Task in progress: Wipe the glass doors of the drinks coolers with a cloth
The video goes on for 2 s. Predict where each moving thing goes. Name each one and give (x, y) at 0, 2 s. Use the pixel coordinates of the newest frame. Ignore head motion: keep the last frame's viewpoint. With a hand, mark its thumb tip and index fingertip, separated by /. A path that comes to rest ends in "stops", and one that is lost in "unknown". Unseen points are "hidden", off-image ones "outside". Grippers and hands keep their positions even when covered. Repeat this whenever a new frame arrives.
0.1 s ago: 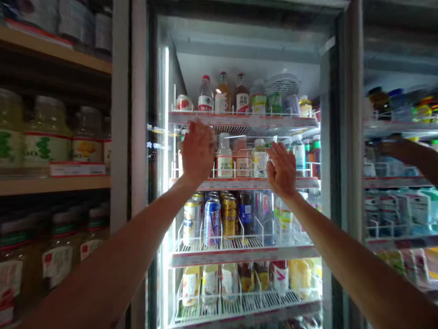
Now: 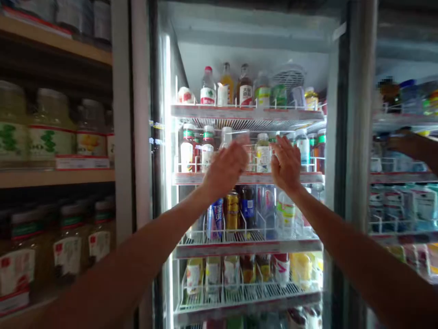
small pale wiping cloth: (239, 143) (300, 176)
left hand: (225, 158)/(232, 142) (203, 205)/(192, 174)
right hand: (273, 156)/(268, 145) (290, 203)/(288, 184)

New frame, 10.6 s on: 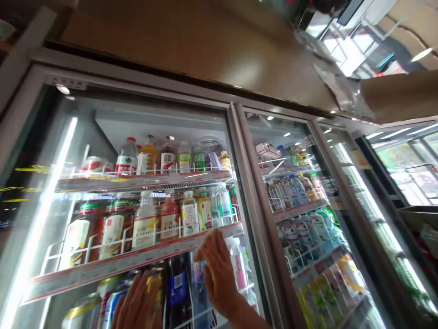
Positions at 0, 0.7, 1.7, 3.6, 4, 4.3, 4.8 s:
small pale wiping cloth: (209, 241) (218, 244) outside (145, 287) (74, 295) (40, 299) (98, 272)
right hand: (210, 262)/(202, 249) (219, 271)/(214, 252) outside (216, 271)/(209, 252) stops

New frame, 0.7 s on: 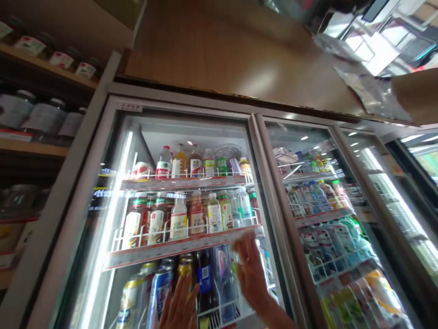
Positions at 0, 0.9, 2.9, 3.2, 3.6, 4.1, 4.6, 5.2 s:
small pale wiping cloth: (244, 240) (250, 318) (189, 267) (145, 263) (127, 263) (158, 250) (186, 235) (138, 199)
right hand: (245, 264)/(241, 246) outside/(241, 316) (242, 264)/(235, 246) stops

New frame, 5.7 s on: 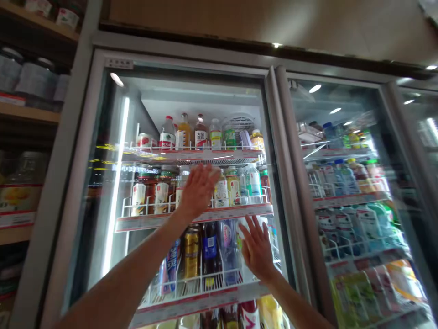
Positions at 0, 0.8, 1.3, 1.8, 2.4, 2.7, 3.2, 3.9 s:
small pale wiping cloth: (211, 175) (249, 236) (278, 285) (263, 248) (223, 299) (226, 246) (174, 304) (198, 237)
left hand: (204, 182)/(212, 168) (285, 269)/(301, 259) (263, 283)/(287, 273) unknown
right hand: (246, 240)/(238, 226) (322, 285)/(306, 269) (287, 288)/(276, 268) (258, 271)/(253, 253) (232, 305)/(218, 292) (216, 288)/(205, 269) (177, 317)/(165, 304) (190, 267)/(181, 248)

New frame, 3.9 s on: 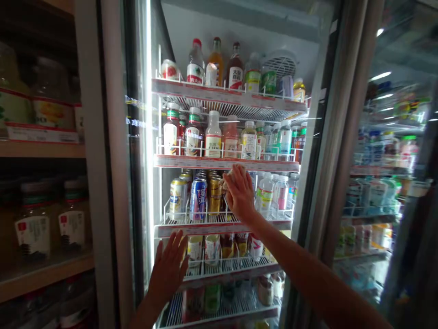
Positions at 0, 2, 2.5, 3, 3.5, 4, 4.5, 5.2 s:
small pale wiping cloth: (234, 178) hidden (309, 129) (288, 127) (288, 130) (253, 142) (177, 99) (203, 110)

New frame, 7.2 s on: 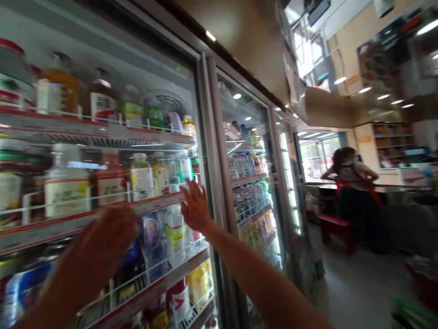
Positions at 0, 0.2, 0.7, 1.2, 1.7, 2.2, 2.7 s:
small pale wiping cloth: (121, 218) (65, 191) (98, 182) (165, 166) (195, 162) (179, 170) (165, 224)
left hand: (135, 225)/(136, 212) (104, 212)/(103, 189) (103, 207)/(108, 181) (165, 176)/(171, 160) (201, 174)/(204, 165) (177, 193)/(173, 170) (100, 252)/(80, 228)
right hand: (180, 202)/(178, 186) (185, 197)/(186, 180) (188, 199)/(187, 184) (188, 202)/(187, 186) (196, 207)/(188, 198) (178, 191)/(174, 172) (163, 240)/(150, 230)

